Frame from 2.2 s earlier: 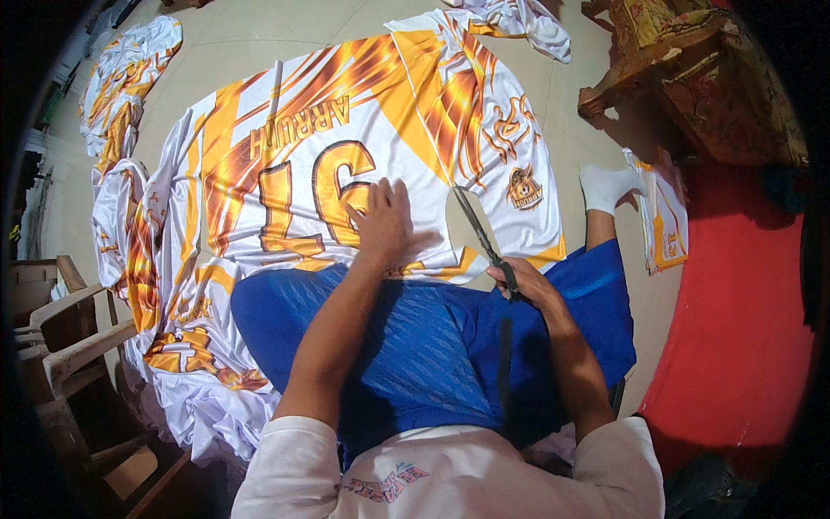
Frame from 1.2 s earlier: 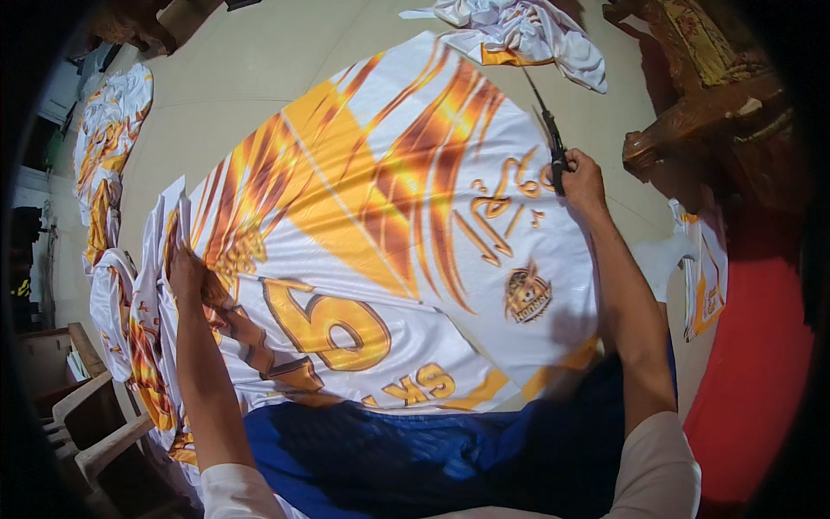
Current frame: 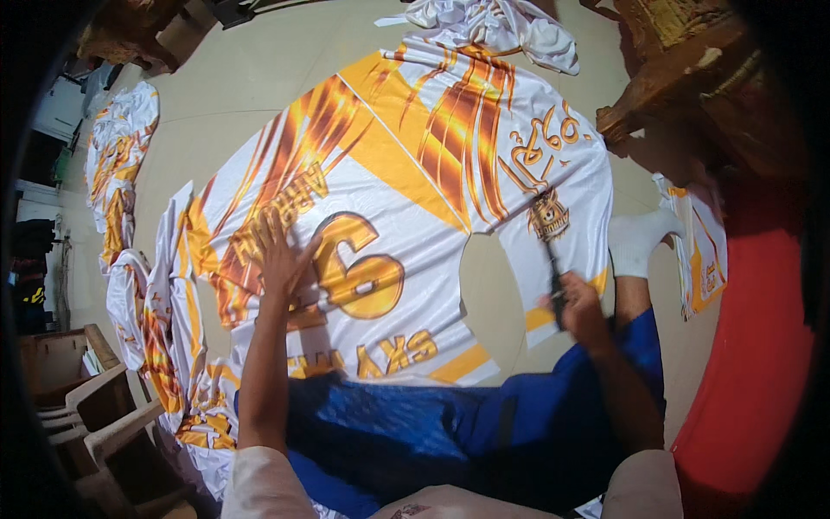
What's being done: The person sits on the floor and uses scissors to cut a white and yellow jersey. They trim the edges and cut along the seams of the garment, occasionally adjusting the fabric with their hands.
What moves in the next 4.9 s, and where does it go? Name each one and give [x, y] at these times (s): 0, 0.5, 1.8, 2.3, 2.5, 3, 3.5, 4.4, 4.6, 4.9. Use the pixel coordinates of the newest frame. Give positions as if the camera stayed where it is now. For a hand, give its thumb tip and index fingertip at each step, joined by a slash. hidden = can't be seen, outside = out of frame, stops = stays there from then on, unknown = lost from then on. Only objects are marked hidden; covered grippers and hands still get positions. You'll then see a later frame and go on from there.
large black scissors: [552, 270] [503, 339] [486, 305] [488, 305] [480, 299] [482, 297] [465, 273] [447, 251] [450, 251] [439, 244]
left hand: [318, 235]/[276, 207] [366, 312]/[346, 278] [426, 302]/[363, 261] [427, 303]/[363, 260] unknown
right hand: [540, 297]/[553, 289] [494, 379]/[509, 376] [483, 328]/[501, 333] [484, 327]/[502, 335] [480, 321]/[498, 330] [479, 323]/[500, 327] [465, 299]/[491, 307] [450, 277]/[479, 289] [449, 278]/[479, 287] [439, 268]/[468, 281]

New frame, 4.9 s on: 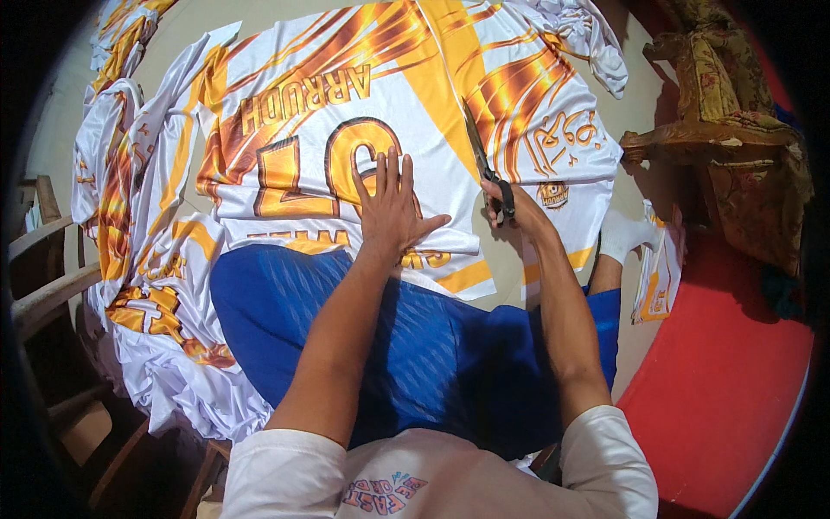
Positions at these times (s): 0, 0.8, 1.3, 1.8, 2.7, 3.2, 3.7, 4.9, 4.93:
large black scissors: [485, 163] [481, 142] [478, 137] [472, 117] [464, 100] [461, 93] [458, 81] [460, 61] [462, 59]
right hand: [479, 183]/[495, 205] [478, 158]/[490, 184] [473, 148]/[488, 173] [466, 130]/[481, 155] [459, 107]/[476, 131] [455, 104]/[473, 127] [451, 91]/[473, 111] [453, 68]/[473, 91] [453, 66]/[473, 89]

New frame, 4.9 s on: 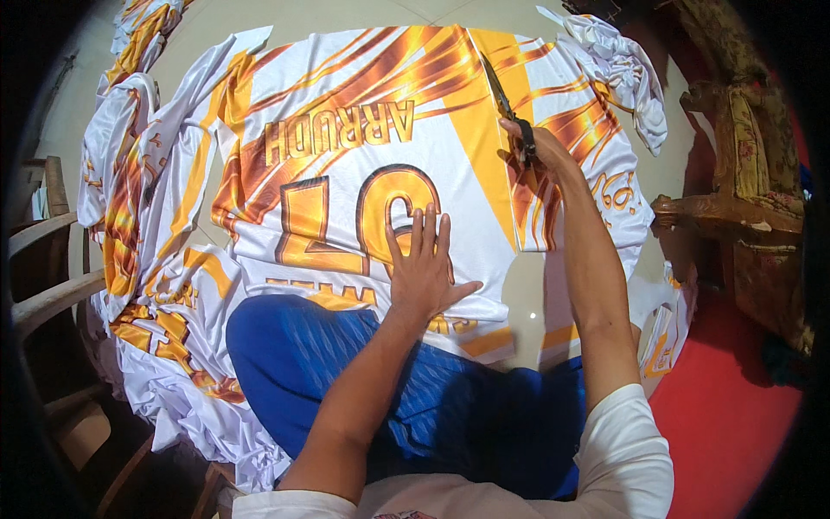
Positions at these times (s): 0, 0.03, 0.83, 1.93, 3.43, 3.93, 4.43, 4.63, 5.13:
large black scissors: [507, 109] [510, 106] [500, 94] [498, 86] [486, 67] [487, 68] [490, 62] stops
right hand: [499, 117]/[517, 143] [500, 114]/[517, 141] [495, 98]/[509, 126] [490, 94]/[510, 115] [475, 68]/[493, 94] [474, 72]/[493, 95] [480, 68]/[498, 95] [480, 62]/[499, 89] [483, 61]/[502, 85]

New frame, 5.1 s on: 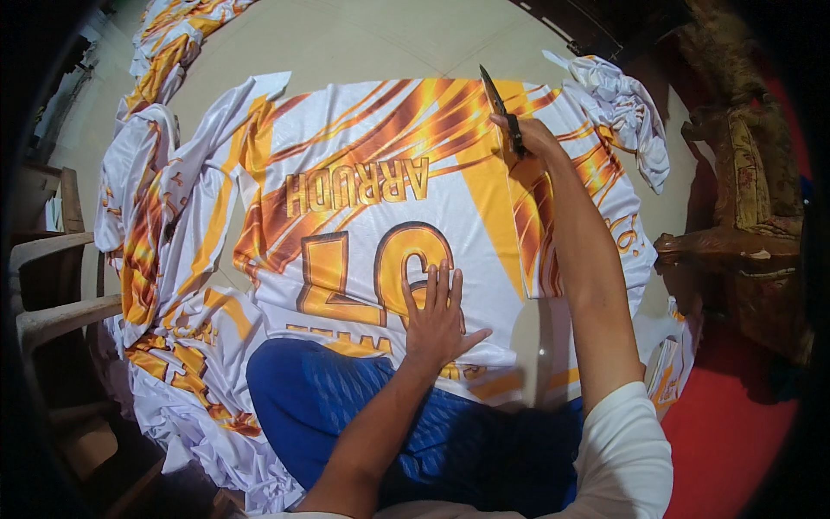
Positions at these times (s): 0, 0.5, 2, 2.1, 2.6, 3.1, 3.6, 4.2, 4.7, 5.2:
large black scissors: [501, 110] [586, 353] [589, 394] [583, 399] [568, 405] [563, 403] [533, 420] [525, 430] [510, 416] [512, 413]
white and yellow printed jersey: [450, 228] [471, 226] [463, 251] [482, 254] [461, 207] [497, 202] [475, 199] [474, 232] stops
left hand: [486, 328]/[453, 270] [437, 289]/[437, 263] [420, 258]/[394, 243] [460, 252]/[443, 227] [462, 133]/[440, 88] [553, 265]/[541, 215] [402, 286]/[393, 213] [520, 342]/[546, 301] [535, 341]/[549, 295] [534, 339]/[541, 286]
right hand: [492, 113]/[510, 136] [569, 382]/[561, 383] [567, 416]/[563, 420] [560, 415]/[558, 419] [539, 420]/[541, 427] [548, 417]/[537, 425] [516, 435]/[512, 448] [501, 453]/[503, 462] [486, 437]/[489, 443] [487, 432]/[491, 440]

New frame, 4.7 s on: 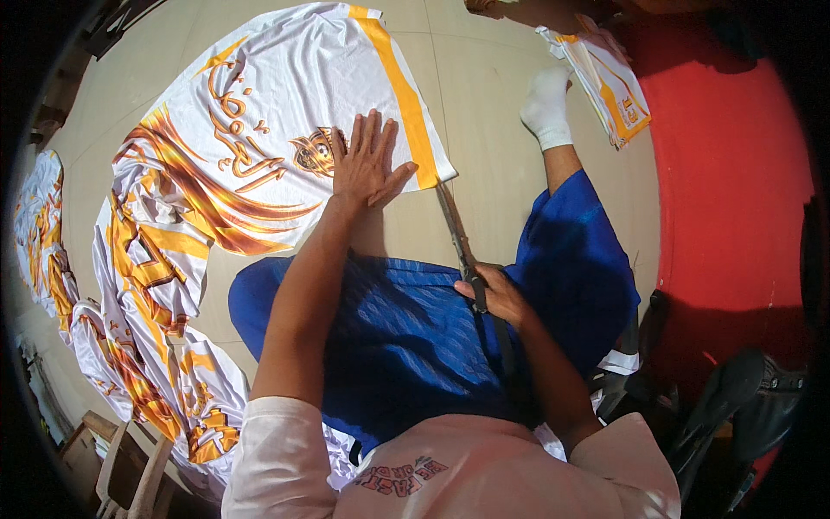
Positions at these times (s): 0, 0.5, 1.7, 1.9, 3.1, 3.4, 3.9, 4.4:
large black scissors: [462, 249] [464, 245] [461, 236] [459, 237] [457, 229] [461, 233] [460, 234] [458, 221]
left hand: [414, 167]/[389, 121] [410, 167]/[372, 123] [410, 170]/[377, 128] [409, 171]/[376, 129] [416, 174]/[383, 129] [417, 173]/[384, 129] [418, 179]/[395, 137] [417, 177]/[380, 139]
right hand: [455, 286]/[469, 289] [453, 280]/[470, 284] [450, 270]/[465, 279] [450, 268]/[466, 281] [448, 261]/[459, 270] [450, 264]/[463, 274] [446, 264]/[461, 275] [444, 254]/[460, 264]

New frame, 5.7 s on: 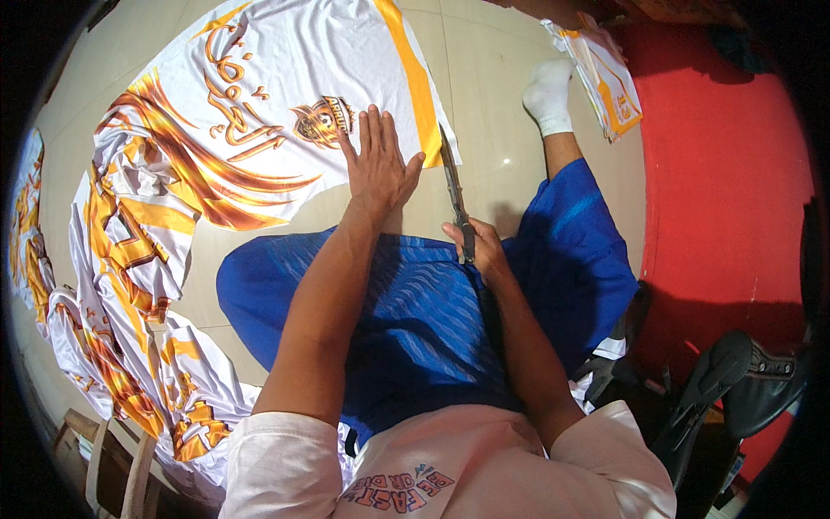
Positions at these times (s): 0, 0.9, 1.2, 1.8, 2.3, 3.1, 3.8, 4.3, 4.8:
large black scissors: [456, 197] [453, 187] [456, 180] [452, 180] [453, 170] [449, 164] [449, 154] [447, 155] [448, 146]
right hand: [442, 226]/[458, 241] [437, 215]/[457, 233] [438, 209]/[456, 228] [435, 205]/[456, 226] [437, 195]/[454, 216] [432, 185]/[450, 206] [434, 172]/[449, 195] [428, 175]/[448, 192] [429, 164]/[448, 187]

